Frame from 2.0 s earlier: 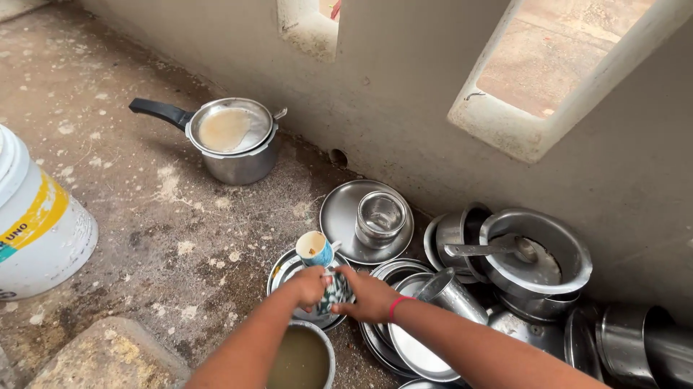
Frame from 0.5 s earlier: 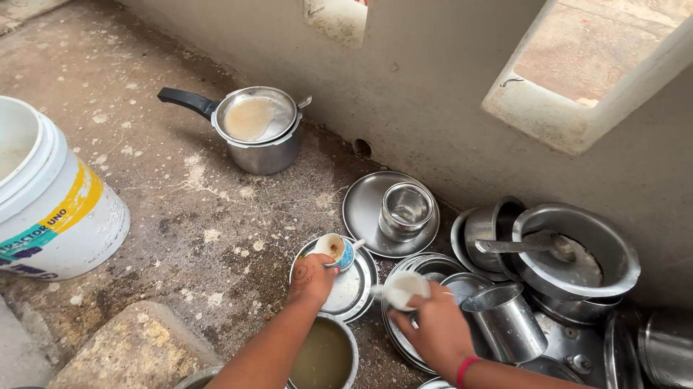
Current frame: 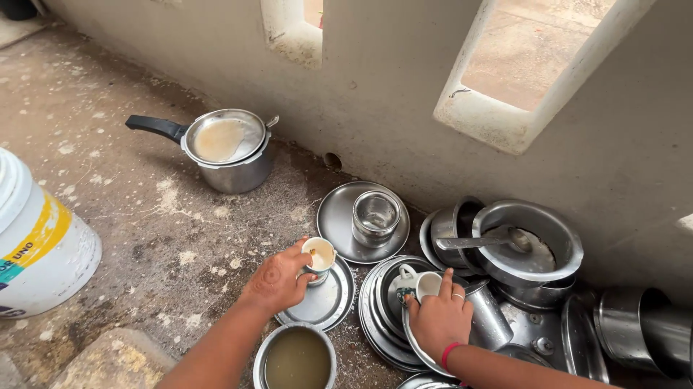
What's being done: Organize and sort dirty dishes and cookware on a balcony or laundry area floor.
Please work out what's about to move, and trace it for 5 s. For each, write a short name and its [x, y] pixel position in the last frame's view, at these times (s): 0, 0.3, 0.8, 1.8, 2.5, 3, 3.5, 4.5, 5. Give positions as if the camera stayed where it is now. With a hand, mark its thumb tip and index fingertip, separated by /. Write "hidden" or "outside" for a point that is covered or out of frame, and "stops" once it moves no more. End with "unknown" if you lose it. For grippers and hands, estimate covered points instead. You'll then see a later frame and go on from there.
green patterned mug: [420, 286] [406, 290] [425, 292] stops
blue patterned mug: [317, 256] [290, 311] [294, 358] [296, 355] [303, 334] [306, 351] [303, 369] [442, 338] [446, 348]
left hand: [308, 277]/[306, 269] [287, 337]/[290, 309] [275, 318]/[284, 291] [299, 359]/[285, 326] [295, 335]/[291, 314] [294, 355]/[293, 331] [291, 339]/[281, 338] [366, 339]/[358, 325] [283, 299]/[286, 283]
right hand: [408, 300]/[428, 311] [398, 304]/[421, 281] [301, 374]/[310, 361] [312, 382]/[312, 361] [310, 369]/[313, 348] [314, 385]/[319, 368] [306, 341]/[311, 365] [459, 366]/[468, 363] [369, 286]/[335, 262]

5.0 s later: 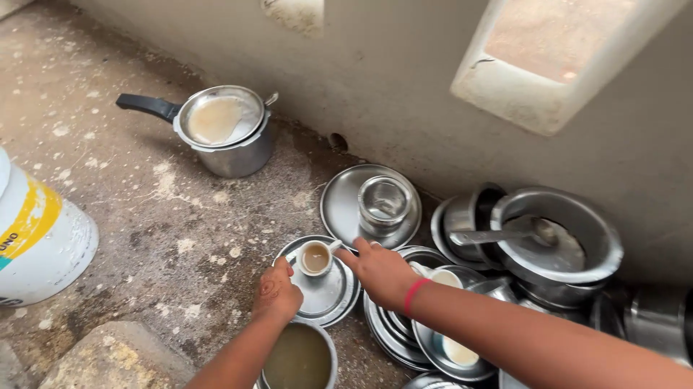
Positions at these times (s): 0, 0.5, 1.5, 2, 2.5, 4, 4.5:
green patterned mug: [315, 259] [323, 254] [296, 367] [331, 222] [343, 205] [348, 184] [348, 184]
small steel lid plate: [321, 287] [321, 287] [321, 287] [321, 287] [321, 287] [304, 231] [278, 166]
steel plate with yellow food stain: [321, 291] [321, 291] [321, 291] [321, 291] [311, 280] [316, 284] [291, 269]
left hand: [286, 289]/[289, 272] [253, 275]/[256, 268] [297, 329]/[303, 327] [266, 291]/[262, 289] [282, 288]/[284, 295] [285, 294]/[271, 293] [253, 293]/[249, 273]
right hand: [376, 279]/[340, 252] [343, 275]/[344, 260] [301, 330]/[311, 355] [340, 218]/[350, 233] [362, 232]/[352, 208] [342, 230]/[337, 238] [340, 225]/[351, 226]

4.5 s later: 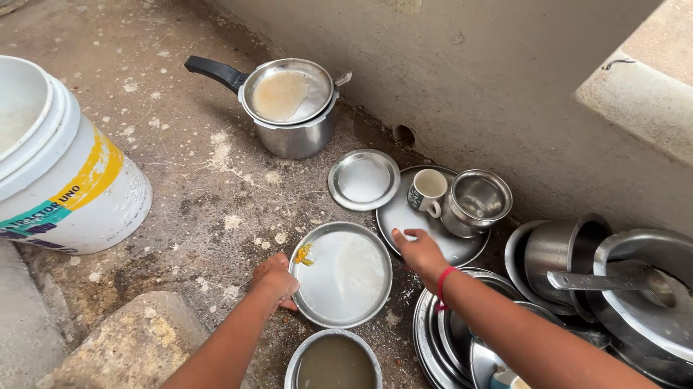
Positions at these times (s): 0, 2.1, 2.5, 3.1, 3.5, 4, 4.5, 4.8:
steel plate with yellow food stain: [340, 274] [338, 269] [332, 267] [238, 370] stops
steel plate with brown residue: [288, 92] [288, 92] [288, 92] [292, 106] [317, 209] [361, 293] [293, 384] [337, 316]
left hand: [293, 287]/[290, 264] [303, 265]/[304, 264] unknown
right hand: [395, 230]/[405, 233] [385, 273]/[395, 250] [387, 270]/[387, 266] [335, 155]/[339, 139] [363, 215]/[366, 203] [418, 271]/[414, 241] [360, 378]/[327, 323] [398, 330]/[370, 275]

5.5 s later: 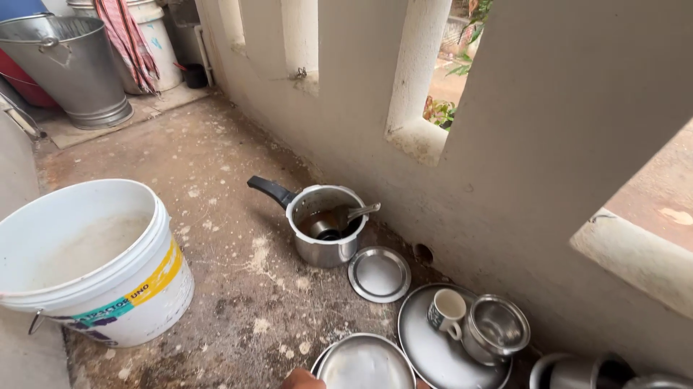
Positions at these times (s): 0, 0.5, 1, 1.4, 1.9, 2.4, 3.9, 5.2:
pressure cooker with black handle: [326, 225] [326, 225] [328, 240] [341, 294] [357, 327] stops
steel serving spoons: [355, 213] [355, 213] [355, 213] [355, 213] [384, 323] [391, 318] [456, 359] hidden
small steel tumbler: [323, 230] [323, 230] [323, 230] [323, 230] [323, 230] [323, 230] [323, 230] [377, 316]

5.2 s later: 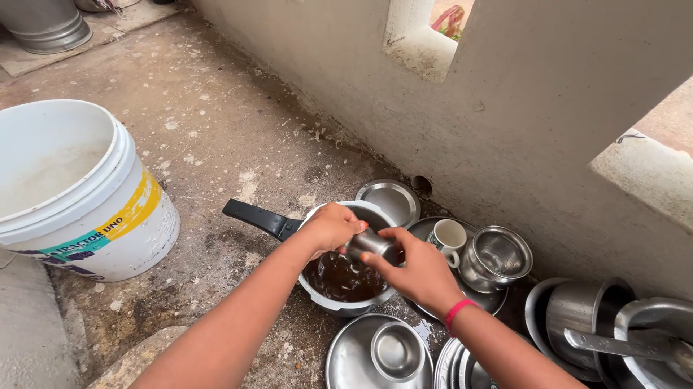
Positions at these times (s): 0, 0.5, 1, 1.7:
small steel tumbler: [371, 247] [395, 345] [395, 345] hidden
left hand: [365, 225]/[357, 236] [305, 246]/[306, 213] [305, 248]/[311, 213] [304, 248]/[313, 213]
right hand: [369, 255]/[384, 238] [365, 250]/[364, 245] [342, 278]/[347, 267] [340, 260]/[337, 246]

